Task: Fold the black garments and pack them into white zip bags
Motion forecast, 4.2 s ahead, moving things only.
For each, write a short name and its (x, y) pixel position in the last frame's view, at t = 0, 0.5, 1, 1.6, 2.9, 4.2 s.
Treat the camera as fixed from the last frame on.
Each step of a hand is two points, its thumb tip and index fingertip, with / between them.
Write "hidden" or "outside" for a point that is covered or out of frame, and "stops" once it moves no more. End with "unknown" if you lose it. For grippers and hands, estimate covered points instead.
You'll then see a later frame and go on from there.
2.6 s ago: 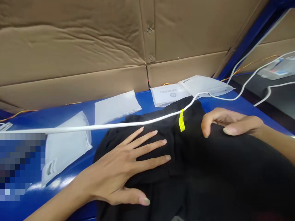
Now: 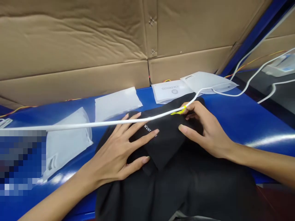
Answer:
black garment with white logo: (160, 138) (167, 134) (168, 133) (169, 134) (156, 136) (160, 162)
small white zip bag: (118, 104) (118, 104) (118, 104) (118, 104) (118, 104) (144, 119)
left hand: (145, 155)/(158, 132) (150, 182)/(163, 136) (154, 180)/(157, 125) (153, 170)/(168, 143) (137, 138)/(142, 122) (123, 130)/(134, 129)
right hand: (179, 127)/(180, 118) (180, 123)/(173, 105) (175, 126)/(176, 106) (179, 134)/(178, 118) (176, 143)/(173, 143) (182, 168)/(177, 180)

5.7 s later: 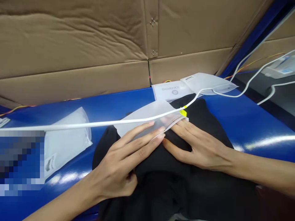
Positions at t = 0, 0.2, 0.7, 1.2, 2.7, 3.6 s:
black garment with white logo: (157, 147) (156, 145) (156, 140) (151, 133) (130, 108) (121, 103)
small white zip bag: (148, 121) (149, 122) (148, 124) (148, 125) (121, 104) (118, 98)
left hand: (133, 160)/(165, 137) (130, 162)/(166, 140) (134, 158)/(168, 143) (134, 158)/(172, 141) (108, 118)/(115, 106) (105, 113)/(114, 96)
right hand: (174, 143)/(162, 142) (170, 152)/(160, 154) (170, 149)/(161, 147) (169, 148)/(163, 147) (174, 149)/(164, 148) (172, 154)/(162, 147)

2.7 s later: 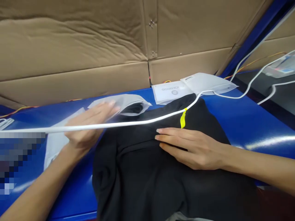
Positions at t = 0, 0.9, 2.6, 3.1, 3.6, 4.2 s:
black garment with white logo: (129, 109) (120, 104) (116, 103) stops
small white zip bag: (121, 105) (118, 99) stops
black garment with orange logo: (168, 178) (168, 178) hidden (164, 169) (168, 157) (165, 156)
left hand: (108, 118)/(115, 107) (105, 114)/(114, 97) unknown

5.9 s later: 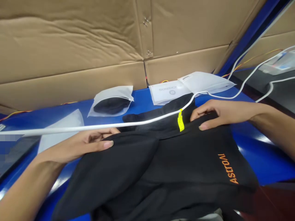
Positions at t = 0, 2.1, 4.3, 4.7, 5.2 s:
black garment with orange logo: (161, 166) (197, 171) (151, 158) (159, 158) (164, 155)
left hand: (117, 141)/(118, 138) (154, 189)/(174, 158) unknown
right hand: (199, 132)/(193, 130) (225, 150)/(190, 146) (187, 137)/(159, 141) (184, 142)/(160, 144) (171, 142)/(176, 131)

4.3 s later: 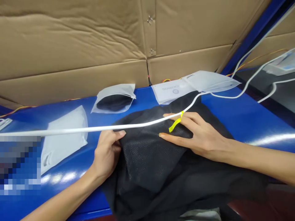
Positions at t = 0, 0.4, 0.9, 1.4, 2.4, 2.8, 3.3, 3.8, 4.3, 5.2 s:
black garment with orange logo: (152, 153) (160, 153) (164, 151) (168, 142) (164, 151) (162, 146) (161, 144) (163, 145) (162, 144) (162, 138)
right hand: (188, 134)/(160, 137) (185, 139)/(161, 140) (172, 139)/(177, 128) (177, 132)/(175, 115) (175, 182)/(161, 151) (177, 157)/(164, 137) (178, 148)/(163, 148) (175, 162)/(172, 148) (179, 147)/(169, 145) (187, 134)/(178, 140)

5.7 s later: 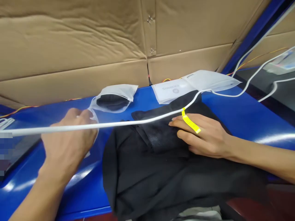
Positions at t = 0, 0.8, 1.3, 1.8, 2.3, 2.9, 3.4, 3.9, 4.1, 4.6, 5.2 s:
black garment with orange logo: (161, 136) (161, 136) (161, 137) (164, 141) (165, 155) (165, 155) (163, 164) (162, 165) (163, 165) (159, 161) (158, 150)
white zip bag with barcode: (76, 138) (90, 132) (79, 140) (125, 122) (133, 119) (151, 119) (154, 119) (153, 117) (153, 119) (159, 118) (150, 115)
left hand: (93, 116)/(89, 121) (117, 126)/(118, 124) (102, 127)/(112, 117) (127, 134)/(141, 125) (126, 135)/(139, 112) (135, 140)/(138, 119) (137, 136)/(145, 127) (135, 136)/(144, 132) (134, 136)/(143, 135) (140, 139)/(149, 137) (142, 142)/(153, 138)
right hand: (186, 133)/(176, 137) (185, 134)/(176, 137) (187, 133)/(177, 137) (185, 142)/(178, 146) (179, 154)/(179, 159) (179, 154)/(178, 160) (182, 160)/(184, 173) (181, 157)/(178, 167) (181, 158)/(178, 164) (176, 157)/(173, 164) (177, 143)/(163, 143)

